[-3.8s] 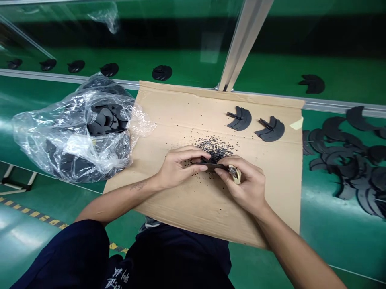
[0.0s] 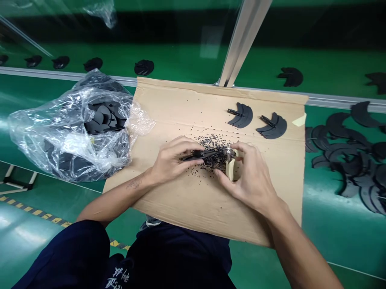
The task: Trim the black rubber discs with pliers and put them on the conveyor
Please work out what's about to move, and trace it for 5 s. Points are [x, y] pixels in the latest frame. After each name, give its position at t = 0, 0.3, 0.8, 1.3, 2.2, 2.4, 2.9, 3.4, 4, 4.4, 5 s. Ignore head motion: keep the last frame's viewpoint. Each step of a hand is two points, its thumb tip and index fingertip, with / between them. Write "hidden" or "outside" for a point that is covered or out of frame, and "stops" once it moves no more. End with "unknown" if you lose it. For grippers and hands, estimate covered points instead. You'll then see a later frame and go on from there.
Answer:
pliers with pale yellow handles: [230, 163] [232, 164] [228, 161] [225, 161] [221, 164] [221, 165] [227, 159] [230, 152] [214, 160] [217, 168] [248, 170]
black layered rubber disc: [201, 155] [202, 153] [203, 159] [202, 163] [203, 168] [202, 169] [203, 160] [191, 112] [170, 69] stops
black layered rubber disc: [291, 77] [291, 77] [291, 77] [291, 77] [291, 77] [291, 77] [291, 77] [291, 77] [291, 77] [306, 76] [227, 174]
left hand: [205, 161]/[205, 150] [202, 155]/[191, 150] [194, 155]/[200, 154] [200, 159]/[210, 153] [199, 165]/[212, 158] [198, 165]/[211, 158] [197, 160]/[207, 154] [193, 108]/[198, 106] [234, 85]/[227, 85] [285, 85]/[285, 73] [211, 149]/[218, 151]
right hand: [216, 167]/[225, 146] [216, 170]/[220, 147] [223, 164]/[222, 147] [227, 162]/[221, 148] [224, 164]/[217, 153] [225, 164]/[219, 154] [225, 161]/[222, 150] [233, 156]/[233, 143] [218, 168]/[219, 154] [223, 173]/[219, 160] [233, 158]/[238, 150]

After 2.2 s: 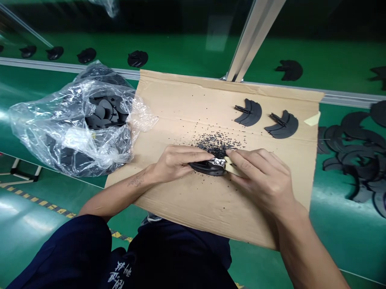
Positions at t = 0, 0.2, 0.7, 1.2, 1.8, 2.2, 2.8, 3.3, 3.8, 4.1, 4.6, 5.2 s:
pliers with pale yellow handles: [227, 165] [227, 165] [233, 159] [237, 151] [219, 159] [221, 168] [257, 172] [257, 162] [260, 163] [260, 160] [253, 160] [248, 163]
black layered rubber disc: [207, 168] [207, 168] [208, 159] [196, 108] [175, 61] stops
black layered rubber disc: [290, 70] [290, 70] [290, 70] [290, 70] [290, 70] [332, 69] [241, 182] [241, 184] [252, 179] [248, 177] [229, 167] [216, 161]
small flat black disc: hidden hidden hidden hidden hidden hidden hidden hidden [99, 98] [182, 133] [207, 156] [209, 159]
left hand: [203, 164]/[218, 157] [203, 164]/[217, 158] [202, 159]/[213, 153] [201, 103]/[205, 102] [244, 79]/[236, 79] [300, 80]/[301, 66] [216, 148]/[224, 150] [130, 98]/[125, 92] [93, 95]/[109, 87] [181, 121]/[185, 112] [214, 154]/[219, 140] [217, 155]/[218, 141]
right hand: [230, 164]/[224, 152] [231, 165]/[225, 154] [231, 161]/[228, 150] [240, 156]/[241, 142] [223, 167]/[225, 153] [228, 173]/[224, 159] [241, 159]/[247, 151] [238, 155]/[240, 153] [238, 155]/[241, 157] [237, 154]/[249, 164] [228, 158]/[233, 158] [221, 159]/[228, 158]

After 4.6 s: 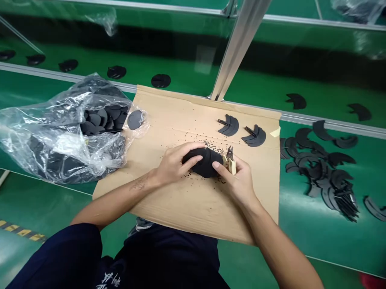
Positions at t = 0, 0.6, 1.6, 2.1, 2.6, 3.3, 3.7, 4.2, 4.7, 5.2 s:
pliers with pale yellow handles: [230, 161] [227, 165] [227, 166] [225, 168] [225, 175] [222, 176] [222, 174] [224, 166] [215, 164] [213, 166]
black layered rubber disc: [210, 163] [206, 164] [204, 163] [203, 169] [202, 167] [201, 170] [199, 167] [200, 157] [192, 161] [193, 165]
small flat black disc: [194, 159] [196, 162] [194, 161] [197, 167] hidden hidden hidden hidden hidden hidden
left hand: [201, 157]/[205, 146] [203, 158]/[204, 147] [201, 155]/[194, 152] [203, 165]/[205, 161] [204, 170]/[208, 157] [200, 170]/[205, 163] [203, 171]/[205, 162] [195, 159]/[201, 150] [200, 161]/[200, 154] [200, 167]/[202, 159]
right hand: [211, 160]/[215, 161] [206, 161]/[212, 161] [205, 163]/[211, 162] [207, 165]/[210, 159] [210, 168]/[209, 167] [206, 173]/[205, 169] [206, 170]/[206, 168] [211, 169]/[217, 152] [209, 167]/[208, 151] [207, 169]/[208, 155]

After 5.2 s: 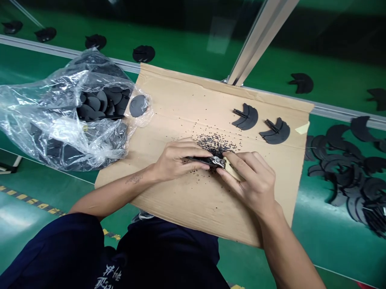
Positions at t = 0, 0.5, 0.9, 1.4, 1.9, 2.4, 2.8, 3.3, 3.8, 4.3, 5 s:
pliers with pale yellow handles: [226, 165] [225, 165] [227, 160] [223, 181] [235, 162] [231, 167] [231, 167] [233, 161] [226, 160] [232, 157] [228, 159]
black layered rubber disc: [202, 161] [202, 161] [202, 155] [210, 165] [210, 160] [209, 166] [210, 167] [206, 157] [193, 53] [174, 59] [174, 59]
left hand: [211, 166]/[214, 157] [212, 168]/[214, 159] [210, 159]/[213, 150] [211, 167]/[216, 161] [200, 156]/[215, 152] [199, 160]/[217, 157] [202, 161]/[219, 159] [206, 163]/[213, 153] [199, 53]/[199, 49] [234, 137]/[220, 137] [283, 80]/[285, 80]
right hand: [218, 167]/[221, 152] [219, 168]/[220, 157] [220, 162]/[224, 149] [220, 171]/[216, 168] [235, 160]/[228, 151] [231, 162]/[224, 153] [235, 159]/[229, 156] [234, 158]/[228, 154] [231, 159]/[229, 153] [243, 157]/[237, 151] [239, 162]/[233, 155]

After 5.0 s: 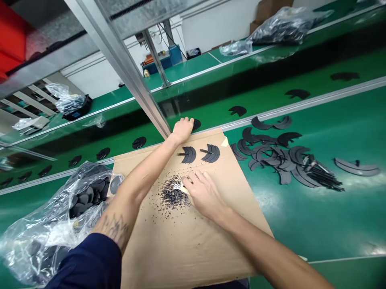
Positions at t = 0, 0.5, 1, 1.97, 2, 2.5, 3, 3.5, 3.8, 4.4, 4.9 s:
pliers with pale yellow handles: [182, 188] [190, 175] [183, 177] [183, 181] [182, 181] [178, 187] [178, 197] [178, 200] [177, 200] [176, 200] [175, 195]
black layered rubber disc: [195, 124] [182, 164] [184, 181] [176, 192] [177, 193] [176, 196] [175, 197] [171, 201] stops
small flat black disc: [116, 184] [116, 184] [119, 173] [166, 193] [168, 194] [169, 198] hidden hidden hidden hidden hidden
left hand: [188, 128]/[192, 126] [176, 161]/[183, 159] [113, 181]/[114, 175] [160, 188]/[156, 182] [162, 189]/[157, 181] [163, 193]/[166, 187] [164, 199]/[165, 189] [158, 203]/[159, 191] [156, 203]/[159, 193] [159, 204]/[160, 194] [136, 196]/[159, 195]
right hand: [190, 186]/[184, 183] [185, 176]/[185, 160] [169, 179]/[177, 177] [167, 188]/[176, 182] [167, 189]/[176, 183] [163, 193]/[174, 192] [166, 198]/[168, 196] [169, 201]/[165, 200] [169, 201]/[165, 200] [169, 202]/[165, 201] [162, 200]/[166, 198]

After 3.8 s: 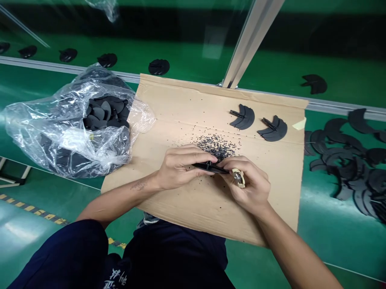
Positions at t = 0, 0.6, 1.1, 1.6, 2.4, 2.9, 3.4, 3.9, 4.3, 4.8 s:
pliers with pale yellow handles: [239, 177] [237, 177] [246, 175] [235, 185] [234, 193] [242, 175] [230, 166] [230, 167] [226, 164] [222, 187]
black layered rubber disc: [211, 168] [211, 168] [214, 169] [207, 186] [203, 186] [212, 167] [207, 161] [209, 165] [206, 163] [212, 165]
left hand: [215, 171]/[221, 161] [215, 172]/[220, 162] [202, 156]/[221, 163] [217, 183]/[215, 180] [214, 186]/[215, 182] [217, 179]/[227, 164] [213, 166]/[220, 156] [214, 171]/[221, 162] [213, 168]/[221, 158] [204, 161]/[216, 159]
right hand: [221, 172]/[222, 170] [221, 172]/[221, 171] [223, 170]/[227, 169] [217, 180]/[219, 181] [214, 182]/[218, 186] [221, 169]/[228, 171] [226, 162]/[223, 157] [231, 160]/[226, 160] [229, 159]/[225, 153] [219, 176]/[215, 174]

